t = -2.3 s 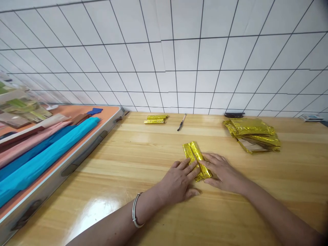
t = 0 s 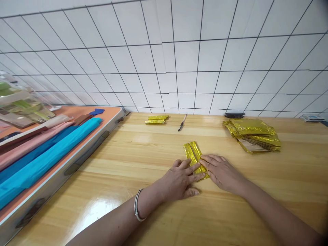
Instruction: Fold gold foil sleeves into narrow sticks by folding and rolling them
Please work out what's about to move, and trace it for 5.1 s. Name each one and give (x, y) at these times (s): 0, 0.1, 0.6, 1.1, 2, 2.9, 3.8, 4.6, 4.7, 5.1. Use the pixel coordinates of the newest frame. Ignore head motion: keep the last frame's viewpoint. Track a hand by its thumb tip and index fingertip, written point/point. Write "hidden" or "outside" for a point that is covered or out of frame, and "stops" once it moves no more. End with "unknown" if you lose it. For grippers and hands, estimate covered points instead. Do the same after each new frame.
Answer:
left hand: (199, 195)/(206, 175) (199, 195)/(205, 175) (196, 195)/(203, 175) (196, 195)/(204, 173) (197, 195)/(205, 176) (201, 210)/(209, 181) (216, 214)/(213, 177) (214, 212)/(212, 176) (215, 213)/(213, 177) (214, 218)/(214, 180)
right hand: (210, 172)/(200, 161) (210, 172)/(200, 161) (212, 172)/(200, 163) (211, 172)/(200, 163) (195, 165)/(187, 152) unknown

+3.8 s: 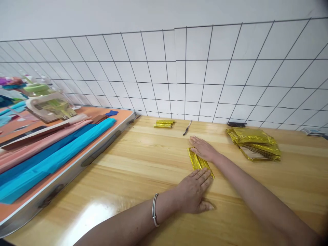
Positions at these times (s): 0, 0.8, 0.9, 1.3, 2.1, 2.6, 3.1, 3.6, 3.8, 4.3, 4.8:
left hand: (216, 211)/(214, 178) (215, 209)/(213, 177) (215, 210)/(214, 178) (214, 214)/(215, 180) (211, 206)/(215, 175) (212, 217)/(216, 182) (212, 215)/(216, 181) (210, 209)/(220, 190) (204, 185)/(208, 166) unknown
right hand: (191, 149)/(189, 140) (192, 162)/(185, 153) (190, 160)/(184, 150) (188, 151)/(183, 143) unknown

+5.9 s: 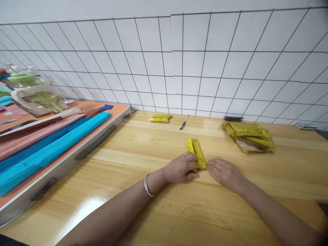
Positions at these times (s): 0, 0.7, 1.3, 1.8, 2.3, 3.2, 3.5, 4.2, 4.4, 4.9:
folded gold foil sleeve: (196, 154) (198, 154) (197, 153) (197, 153) (196, 152) (203, 153) (202, 152) (202, 153) stops
left hand: (198, 177)/(202, 169) (193, 171)/(198, 171) (195, 167)/(195, 168) (194, 166)/(191, 169) (194, 165)/(189, 167) (197, 180)/(203, 172) (197, 182)/(204, 172) (194, 176)/(203, 166) (191, 168)/(196, 162) (193, 168)/(195, 169)
right hand: (212, 170)/(207, 169) (210, 173)/(204, 169) (208, 168)/(205, 168) (207, 165)/(207, 168) (207, 164)/(207, 167) (207, 170)/(210, 173) (207, 168)/(209, 170) (208, 171)/(208, 169) (207, 170)/(208, 170) (208, 174)/(209, 174)

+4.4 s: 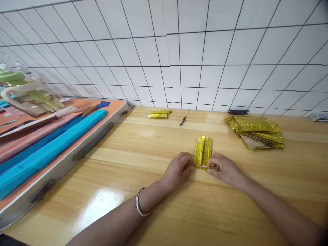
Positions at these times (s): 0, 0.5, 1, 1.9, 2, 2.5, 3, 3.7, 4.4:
left hand: (191, 168)/(196, 161) (193, 168)/(196, 168) (193, 166)/(193, 169) (193, 165)/(192, 167) (194, 166)/(194, 166) (199, 183)/(202, 178) (199, 192)/(205, 179) (199, 195)/(205, 180) (201, 191)/(207, 177)
right hand: (209, 169)/(210, 169) (210, 174)/(211, 174) (209, 170)/(212, 173) (210, 168)/(212, 172) (210, 169)/(212, 172) (210, 169)/(211, 170) (209, 163)/(207, 164) (206, 167)/(205, 162) unknown

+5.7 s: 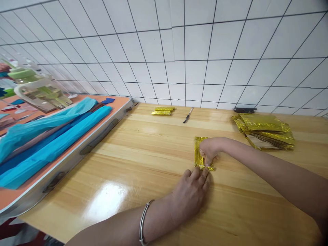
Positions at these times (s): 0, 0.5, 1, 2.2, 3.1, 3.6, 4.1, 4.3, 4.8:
folded gold foil sleeve: (203, 154) (203, 153) (203, 152) (207, 155) (210, 167) (201, 180) (201, 170) stops
left hand: (204, 192)/(211, 176) (205, 192)/(211, 177) (203, 194)/(211, 175) (203, 188)/(205, 176) (200, 173)/(201, 168) (194, 164)/(201, 161) (192, 157)/(200, 155) (187, 163)/(197, 157) (189, 167)/(197, 157)
right hand: (209, 171)/(209, 163) (213, 166)/(209, 165) (217, 194)/(208, 172) (219, 197)/(209, 184) (220, 180)/(215, 162) (216, 210)/(207, 190) (203, 169)/(199, 151) (204, 170)/(199, 153) (203, 172)/(199, 153)

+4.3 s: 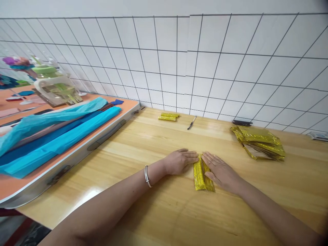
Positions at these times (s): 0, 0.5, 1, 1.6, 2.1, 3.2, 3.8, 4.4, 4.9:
folded gold foil sleeve: (203, 173) (204, 173) (202, 162) (203, 162) (202, 162) (202, 162) (201, 161) (201, 160) (202, 158)
left hand: (191, 166)/(200, 160) (194, 169)/(201, 161) (195, 161)/(201, 153) (198, 181)/(203, 177) (196, 161)/(199, 150) (193, 157)/(199, 149) (195, 178)/(200, 175) (196, 176)/(198, 174) (196, 169)/(197, 169)
right hand: (207, 173)/(202, 157) (205, 175)/(202, 158) (205, 165)/(202, 150) unknown

